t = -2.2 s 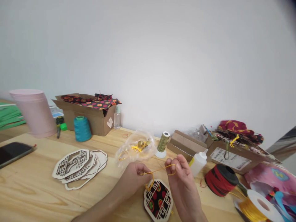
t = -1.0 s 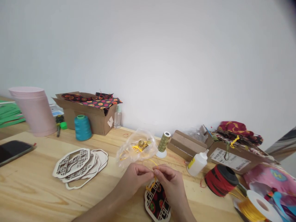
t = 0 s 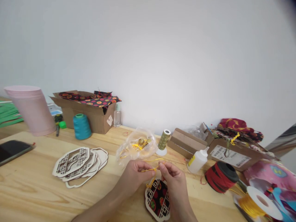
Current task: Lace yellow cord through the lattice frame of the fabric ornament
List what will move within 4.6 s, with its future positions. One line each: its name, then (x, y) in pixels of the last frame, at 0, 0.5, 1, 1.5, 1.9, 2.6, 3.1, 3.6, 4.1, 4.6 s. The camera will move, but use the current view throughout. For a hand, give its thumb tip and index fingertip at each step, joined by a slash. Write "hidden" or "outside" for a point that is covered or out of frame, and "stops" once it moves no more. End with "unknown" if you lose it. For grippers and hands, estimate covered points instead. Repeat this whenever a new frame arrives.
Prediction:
knotted yellow cord: (154, 171) (155, 170) (156, 169) (157, 170) (158, 174) (158, 173) (158, 173) (159, 176) (158, 174) (158, 175)
left hand: (155, 171)/(155, 173) (153, 165)/(154, 172) (155, 166)/(156, 174) (156, 170)/(157, 168) (160, 174)/(161, 177) (161, 172)/(160, 177) (159, 171)/(162, 177) (161, 172)/(163, 179) (161, 170)/(161, 177) (157, 171)/(158, 177)
right hand: (159, 164)/(158, 165) (160, 163)/(157, 168) (162, 164)/(159, 168) (162, 163)/(160, 168) (161, 164)/(161, 170) (160, 164)/(159, 169) (160, 164)/(158, 171) (164, 163)/(161, 170) (163, 162)/(159, 168) (164, 163)/(163, 169)

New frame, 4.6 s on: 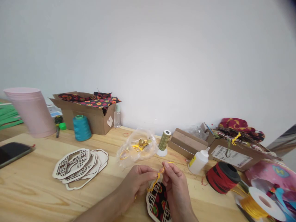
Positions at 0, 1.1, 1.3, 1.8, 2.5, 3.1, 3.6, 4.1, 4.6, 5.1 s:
knotted yellow cord: (159, 176) (161, 176) (159, 174) (158, 176) (157, 177) (155, 180) (155, 171) (155, 172) (152, 170) (152, 171)
left hand: (158, 172)/(159, 178) (162, 173)/(164, 180) (159, 172)/(160, 178) (160, 174)/(160, 179) (160, 177)/(161, 179) (156, 174)/(158, 179) (156, 168)/(156, 183) (159, 174)/(163, 183) (151, 167)/(151, 173) (151, 162)/(146, 172)
right hand: (165, 163)/(164, 170) (166, 163)/(165, 169) (165, 162)/(163, 170) (167, 162)/(165, 165) (167, 162)/(164, 161) (175, 161)/(169, 161) (155, 173)/(156, 164) (157, 168)/(157, 161) (152, 172)/(152, 165) (153, 172)/(153, 179)

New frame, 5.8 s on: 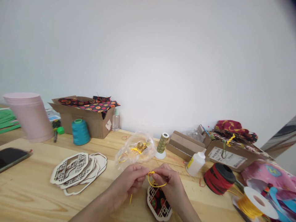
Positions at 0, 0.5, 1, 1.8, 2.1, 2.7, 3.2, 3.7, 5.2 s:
fabric ornament with wooden lattice frame: (159, 202) (159, 203) (161, 203) (158, 197) (159, 198) (153, 211) (164, 221) outside (163, 197)
knotted yellow cord: (152, 173) (153, 175) (150, 182) (145, 167) (142, 168) (140, 177) (146, 198) (146, 203) (143, 174)
left hand: (150, 168)/(142, 178) (152, 176)/(155, 177) (150, 173)/(147, 185) (144, 160)/(146, 165) (143, 161)/(148, 163) (142, 163)/(144, 172) (148, 188)/(148, 195) (149, 195)/(149, 198) (147, 174)/(147, 179)
right hand: (153, 173)/(149, 173) (153, 174)/(152, 182) (173, 164)/(169, 168) (168, 164)/(162, 164) (165, 164)/(159, 165) (155, 202)/(142, 194) (150, 220)/(148, 198) outside/(151, 198) (160, 175)/(155, 171)

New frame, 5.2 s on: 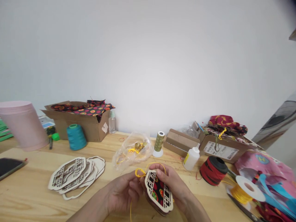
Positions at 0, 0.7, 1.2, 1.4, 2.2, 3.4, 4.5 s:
fabric ornament with wooden lattice frame: (159, 191) (166, 209) (178, 203) (177, 195) (169, 197) stops
knotted yellow cord: (140, 173) (147, 190) (149, 191) (150, 190) (151, 186) (154, 184) (155, 177)
left hand: (144, 173)/(144, 177) (151, 189)/(150, 191) (148, 183)/(143, 191) (149, 188)/(142, 195) (152, 180)/(144, 189) (151, 183)/(151, 188) (154, 176)/(153, 182)
right hand: (156, 172)/(152, 168) (155, 183)/(152, 174) (164, 182)/(161, 178) (164, 177)/(163, 177) (154, 176)/(153, 164) (153, 174)/(154, 181) (157, 167)/(159, 175)

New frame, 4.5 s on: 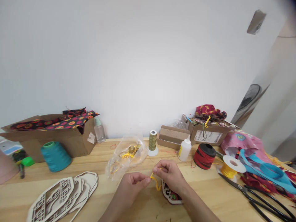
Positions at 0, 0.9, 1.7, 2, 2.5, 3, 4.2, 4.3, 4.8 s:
knotted yellow cord: (153, 178) (149, 176) (149, 175) (146, 173) (146, 172) (147, 173) (152, 182) stops
left hand: (152, 178)/(152, 183) (150, 178)/(151, 182) (148, 172)/(151, 179) (147, 173)/(150, 171) (145, 172)/(143, 163) (148, 174)/(145, 166) (154, 185)/(156, 190) (155, 185)/(155, 189) (152, 180)/(150, 186)
right hand: (153, 168)/(157, 174) (152, 176)/(144, 173) (151, 176)/(147, 175) (150, 174)/(149, 178) (150, 171)/(148, 180) (148, 173)/(147, 176) (160, 160)/(158, 167) (159, 161)/(158, 166) (164, 158)/(163, 163)

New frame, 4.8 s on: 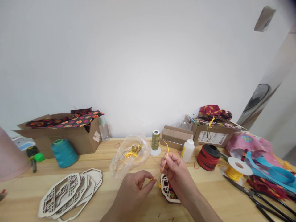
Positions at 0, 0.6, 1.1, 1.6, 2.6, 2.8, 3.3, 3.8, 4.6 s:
knotted yellow cord: (155, 179) (154, 177) (147, 174) (151, 172) (152, 173) (152, 173) (153, 175) (153, 177) (153, 174)
left hand: (155, 179)/(153, 184) (155, 179)/(153, 181) (152, 173)/(149, 180) (148, 168)/(147, 179) (150, 171)/(151, 176) (151, 173)/(151, 174) (152, 174)/(153, 176) (152, 174)/(152, 175) (152, 170)/(152, 174)
right hand: (166, 157)/(166, 163) (170, 153)/(171, 156) (151, 180)/(149, 172) (151, 173)/(150, 180) (155, 168)/(157, 183) (155, 168)/(155, 180) (154, 169)/(155, 182) (154, 169)/(155, 182) (155, 167)/(157, 181)

